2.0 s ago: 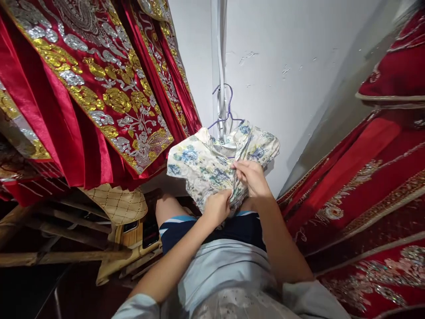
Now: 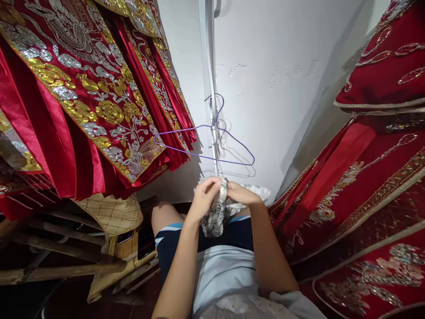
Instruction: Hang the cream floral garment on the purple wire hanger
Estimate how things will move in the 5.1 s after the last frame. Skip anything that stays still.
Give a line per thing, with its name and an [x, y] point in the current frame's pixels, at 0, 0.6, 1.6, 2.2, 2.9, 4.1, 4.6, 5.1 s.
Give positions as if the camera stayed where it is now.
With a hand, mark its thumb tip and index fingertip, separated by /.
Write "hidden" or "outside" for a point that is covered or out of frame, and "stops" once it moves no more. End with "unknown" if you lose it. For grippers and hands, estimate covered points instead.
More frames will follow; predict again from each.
cream floral garment: [218, 213] [239, 218] [217, 188] [217, 184] [219, 179] hidden hidden [200, 181]
purple wire hanger: [212, 142] [212, 142] [212, 142] [223, 130] [221, 128] hidden hidden [212, 132]
left hand: [221, 183]/[223, 186] [223, 214]/[212, 222] [183, 162]/[182, 166] [186, 141]/[191, 140] [183, 134]/[182, 134] unknown
right hand: [215, 190]/[217, 194] [239, 202]/[245, 209] [236, 154]/[236, 156] [255, 151]/[260, 142] [249, 152]/[249, 155] [316, 208]/[291, 205] [287, 199]/[254, 212] [217, 194]/[220, 201]

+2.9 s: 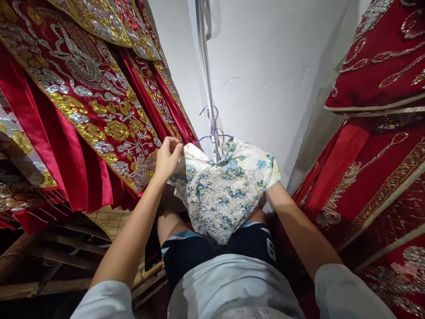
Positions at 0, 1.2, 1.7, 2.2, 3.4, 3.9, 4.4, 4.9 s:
cream floral garment: [220, 186] hidden hidden [202, 188] [213, 183] stops
purple wire hanger: [216, 140] hidden hidden [207, 144] stops
right hand: [248, 158]/[249, 160] [317, 211]/[290, 210] [288, 203]/[257, 218] [220, 201]/[224, 208] [220, 198]/[221, 200] [216, 185]/[221, 190] [217, 187]/[222, 194] [216, 184]/[224, 193]

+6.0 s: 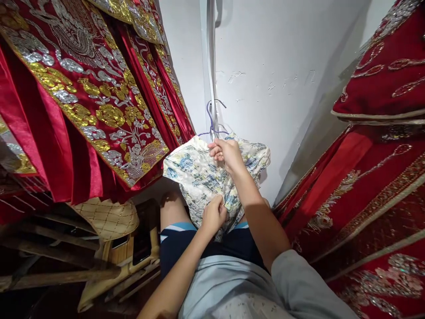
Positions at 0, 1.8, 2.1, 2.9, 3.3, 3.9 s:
cream floral garment: [212, 180] [226, 217] [226, 224] [205, 196] [213, 198] [214, 203]
purple wire hanger: [212, 135] [212, 135] [212, 135] [212, 135] [212, 135] [223, 145]
left hand: [222, 208]/[223, 209] [233, 198]/[236, 199] [219, 210]/[223, 208] [174, 188]/[171, 195] [180, 178]/[182, 181] [192, 151]/[198, 143]
right hand: [213, 139]/[210, 149] [220, 180]/[216, 191] [222, 204]/[220, 206] [228, 165]/[223, 166] [236, 169]/[233, 172] [234, 172]/[229, 174]

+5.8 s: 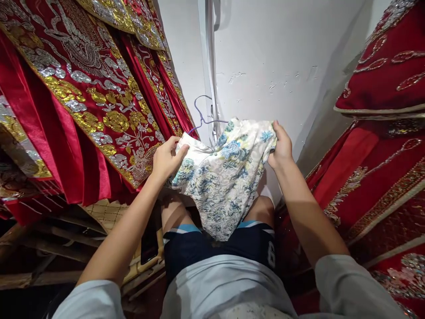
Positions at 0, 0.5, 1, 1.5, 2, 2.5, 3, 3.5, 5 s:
cream floral garment: [222, 175] [170, 225] [220, 186] [219, 189] [211, 185] [215, 181] [215, 178] [216, 179] [226, 220]
purple wire hanger: [207, 131] [163, 183] [224, 138] [212, 143] [215, 141] stops
left hand: [186, 147]/[182, 147] [211, 159]/[203, 165] [178, 166]/[196, 163] [198, 198]/[198, 196] [203, 202]/[201, 199] [216, 205]/[214, 198] [227, 206]/[226, 208] [223, 197]/[223, 196] [239, 186]/[237, 191]
right hand: [273, 123]/[254, 128] [222, 173]/[216, 160] [275, 152]/[272, 159] [270, 153]/[270, 155] [217, 194]/[220, 203] [218, 202]/[220, 209] [225, 182]/[224, 191] [227, 158]/[224, 165] unknown

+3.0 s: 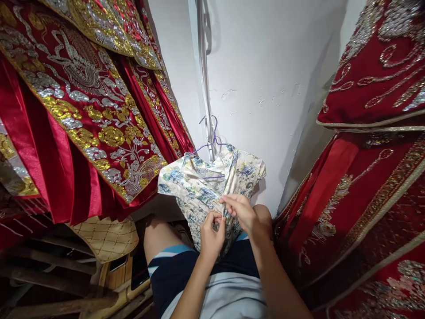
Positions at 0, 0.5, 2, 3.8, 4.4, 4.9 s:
cream floral garment: [211, 189] [212, 190] [223, 233] [213, 220] [226, 210] [207, 210]
left hand: [224, 218]/[223, 220] [220, 208]/[220, 207] [235, 197]/[233, 202] [193, 193]/[189, 182] [215, 211]/[211, 210] [168, 202]/[171, 205]
right hand: [221, 193]/[220, 202] [222, 169]/[219, 176] unknown

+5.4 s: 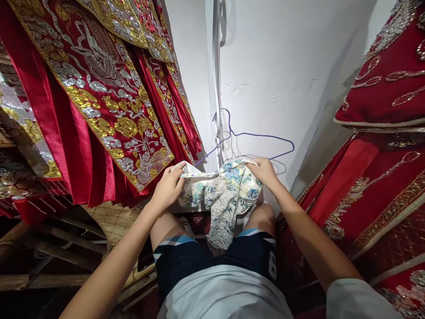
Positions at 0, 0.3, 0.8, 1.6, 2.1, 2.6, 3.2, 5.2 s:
cream floral garment: [222, 195] [223, 195] [215, 208] [222, 198] [225, 195] [226, 192] [223, 186] hidden
purple wire hanger: [236, 146] [236, 146] [230, 152] [226, 149] [223, 151] [223, 146] [222, 145] hidden
left hand: [185, 177]/[189, 177] [187, 175]/[189, 178] [198, 154]/[201, 148] [190, 151]/[194, 151] [189, 145]/[186, 146] [201, 146]/[191, 158] [198, 151]/[197, 156] unknown
right hand: [248, 164]/[258, 170] [249, 166]/[256, 172] [242, 173]/[243, 176] [270, 176]/[283, 152] [273, 171]/[281, 181] [265, 141]/[263, 152] [253, 138]/[250, 130] [235, 203]/[231, 217]

